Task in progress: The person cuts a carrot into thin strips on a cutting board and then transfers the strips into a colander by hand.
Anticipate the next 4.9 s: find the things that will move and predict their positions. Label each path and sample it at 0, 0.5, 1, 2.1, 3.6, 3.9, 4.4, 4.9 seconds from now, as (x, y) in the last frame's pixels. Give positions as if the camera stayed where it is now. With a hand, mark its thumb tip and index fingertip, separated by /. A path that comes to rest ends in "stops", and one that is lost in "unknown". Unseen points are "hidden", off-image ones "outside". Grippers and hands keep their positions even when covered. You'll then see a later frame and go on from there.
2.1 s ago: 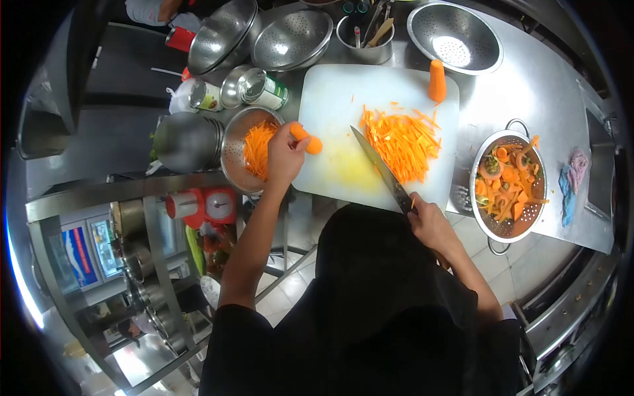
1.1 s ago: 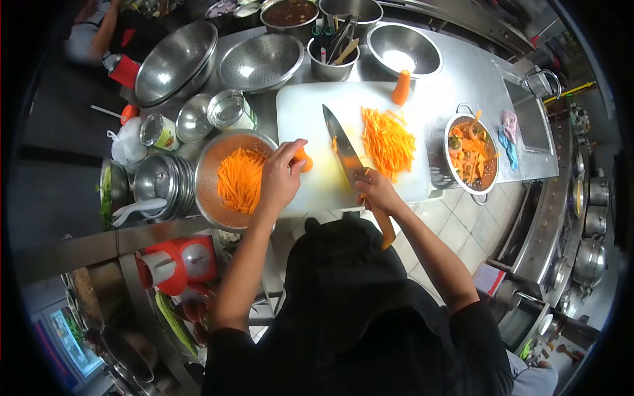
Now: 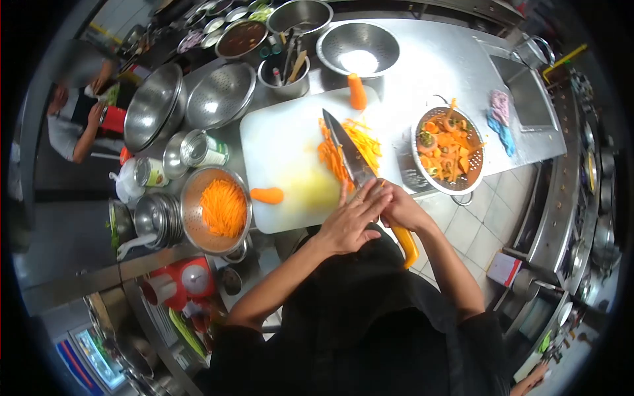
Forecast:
chef's knife with orange handle: (360, 170) (394, 196) (387, 181) (330, 205) (301, 201) (306, 190) (376, 182) (330, 185)
peeled carrot piece: (266, 195) (266, 195) (266, 195) (265, 195) (267, 194) (265, 187) (269, 161) (269, 161)
thin carrot slice: hidden hidden hidden hidden hidden (301, 176) (312, 175) (319, 183)
left hand: (380, 232)/(389, 191) (340, 164)/(338, 130) (358, 175)/(379, 151) (263, 195)/(258, 184) (261, 197)/(259, 190) (256, 180)/(250, 168) (297, 181)/(301, 177) (307, 187)/(309, 175)
right hand: (375, 201)/(370, 193) (403, 226)/(398, 210) (416, 214)/(415, 199) (358, 232)/(357, 217) (332, 218)/(324, 205) (331, 207)/(329, 195) (385, 216)/(390, 201) (357, 209)/(358, 198)

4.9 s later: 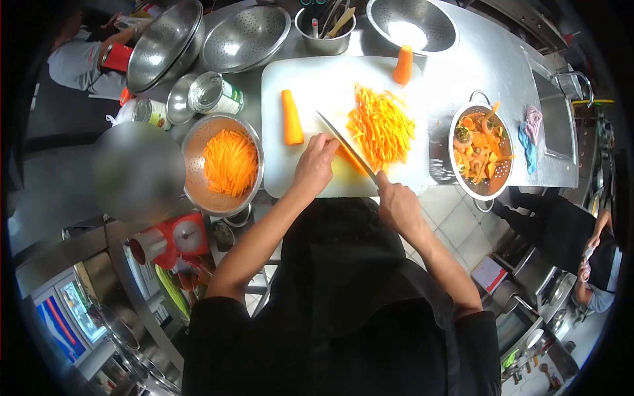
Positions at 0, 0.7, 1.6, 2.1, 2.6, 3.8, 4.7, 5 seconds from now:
chef's knife with orange handle: (357, 158) (355, 155) (354, 160) (351, 152) (339, 141) (396, 150) (359, 169) (350, 173)
peeled carrot piece: (291, 118) (291, 118) (291, 118) (291, 118) (291, 118) (291, 118) (308, 153) (306, 153)
thin carrot slice: (348, 154) (345, 157) (342, 159) (338, 153) (336, 152) (391, 161) hidden hidden
left hand: (330, 155)/(336, 143) (330, 153)/(337, 145) (326, 146)/(331, 144) (326, 147)/(330, 145) (326, 147)/(331, 144) (385, 164)/(392, 143) (308, 170)/(318, 152) (307, 167)/(315, 153)
right hand: (381, 191)/(385, 179) (377, 193)/(380, 181) (379, 196)/(377, 178) (371, 192)/(370, 179) (361, 171)/(362, 162) (409, 178)/(413, 165) (382, 203)/(385, 193) (382, 206)/(378, 195)

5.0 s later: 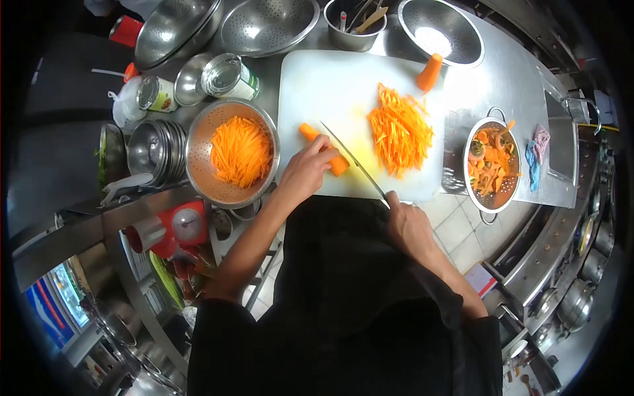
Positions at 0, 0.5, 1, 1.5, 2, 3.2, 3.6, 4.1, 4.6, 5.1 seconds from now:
chef's knife with orange handle: (367, 174) (347, 162) (342, 157) (340, 153) (336, 149) (339, 155) (335, 149) (332, 148) (332, 146) (372, 158)
left hand: (325, 165)/(335, 151) (326, 161)/(333, 151) (326, 162)/(333, 152) (325, 163)/(331, 152) (325, 163)/(330, 150) (323, 162)/(327, 146) (322, 165)/(326, 148) (323, 162)/(323, 147) (323, 163)/(323, 147) (319, 126)/(332, 112)
right hand: (395, 211)/(392, 200) (371, 199)/(370, 187) (365, 195)/(365, 185) (362, 194)/(364, 183) (355, 187)/(357, 178) (360, 196)/(361, 183) (354, 192)/(355, 181) (349, 191)/(351, 177) (349, 189)/(350, 177) (375, 192)/(384, 175)

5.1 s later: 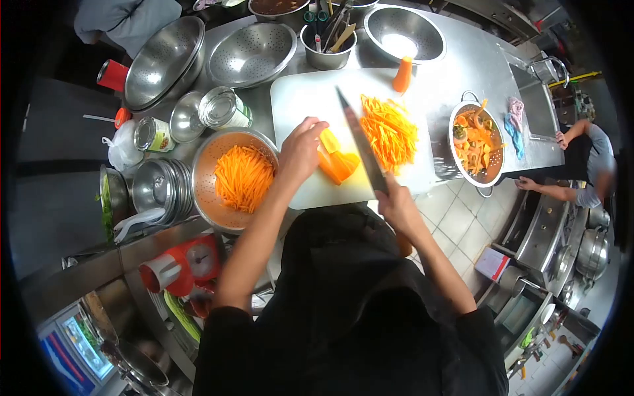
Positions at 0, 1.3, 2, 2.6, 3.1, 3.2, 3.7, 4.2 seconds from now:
chef's knife with orange handle: (369, 160) (352, 182) (349, 182) (338, 167) (339, 171) (333, 164) (349, 167) (343, 173)
left hand: (316, 140)/(326, 125) (318, 167)/(322, 154) stops
right hand: (379, 190)/(383, 173) (371, 210)/(373, 196) (373, 213)/(373, 202) (361, 200)/(360, 186) (362, 211)/(361, 198) (354, 201)/(353, 188) (365, 196)/(369, 186) (365, 206)/(364, 195)

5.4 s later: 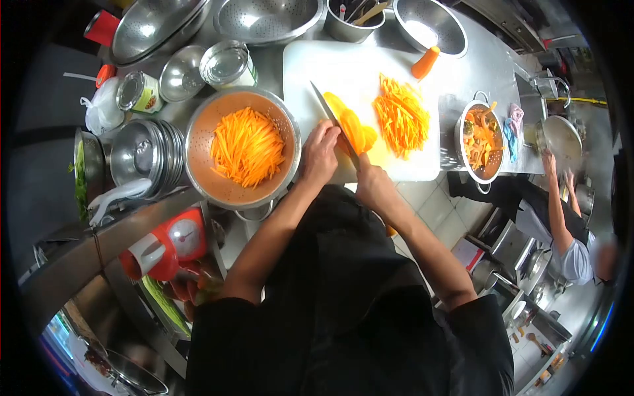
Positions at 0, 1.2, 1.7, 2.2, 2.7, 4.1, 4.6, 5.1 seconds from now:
chef's knife with orange handle: (345, 142) (337, 131) (333, 129) (332, 129) (329, 127) (334, 133) (333, 130) (344, 127)
peeled carrot piece: (339, 141) (334, 136) (332, 133) (331, 133) (328, 132) (325, 130) stops
left hand: (332, 141)/(337, 130) (325, 134)/(331, 121) (325, 132)/(328, 118) (322, 132)/(326, 118) (320, 130)/(324, 120) (317, 125)/(322, 118) (318, 126)/(322, 120) (323, 131)/(322, 124)
right hand: (363, 175)/(364, 165) (356, 164)/(357, 154) (356, 163)/(355, 149) (355, 162)/(354, 149) (352, 161)/(352, 148) (354, 158)/(357, 149) (353, 156)/(355, 147) (356, 144)/(358, 140)

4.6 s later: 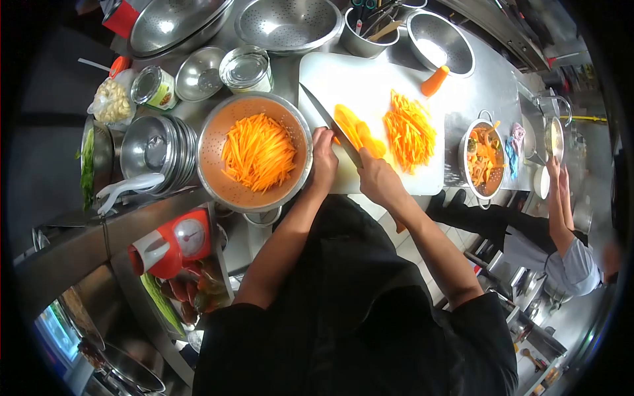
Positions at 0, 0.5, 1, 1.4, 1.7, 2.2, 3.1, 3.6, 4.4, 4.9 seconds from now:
chef's knife with orange handle: (345, 142) (356, 139) (386, 138) (417, 155) (433, 124) (428, 113) (414, 105) (422, 106) (413, 105) (412, 105)
peeled carrot piece: (336, 141) (339, 137) (441, 165) hidden hidden hidden hidden hidden hidden hidden
left hand: (330, 136)/(335, 131) (335, 142)/(335, 135) (439, 165)/(444, 158) (499, 187)/(508, 179) (355, 143)/(357, 131) (347, 118)/(340, 114) (329, 130)/(325, 131) (327, 128)/(325, 125) (335, 140)/(337, 133) (341, 147)/(337, 129)
right hand: (363, 168)/(365, 159) (367, 156)/(369, 152) (407, 163)/(408, 153) (433, 176)/(437, 168) (442, 154)/(448, 142) (438, 150)/(448, 137) (432, 128)/(438, 116) (437, 129)/(443, 114) (429, 123)/(437, 110) (427, 127)/(433, 115)

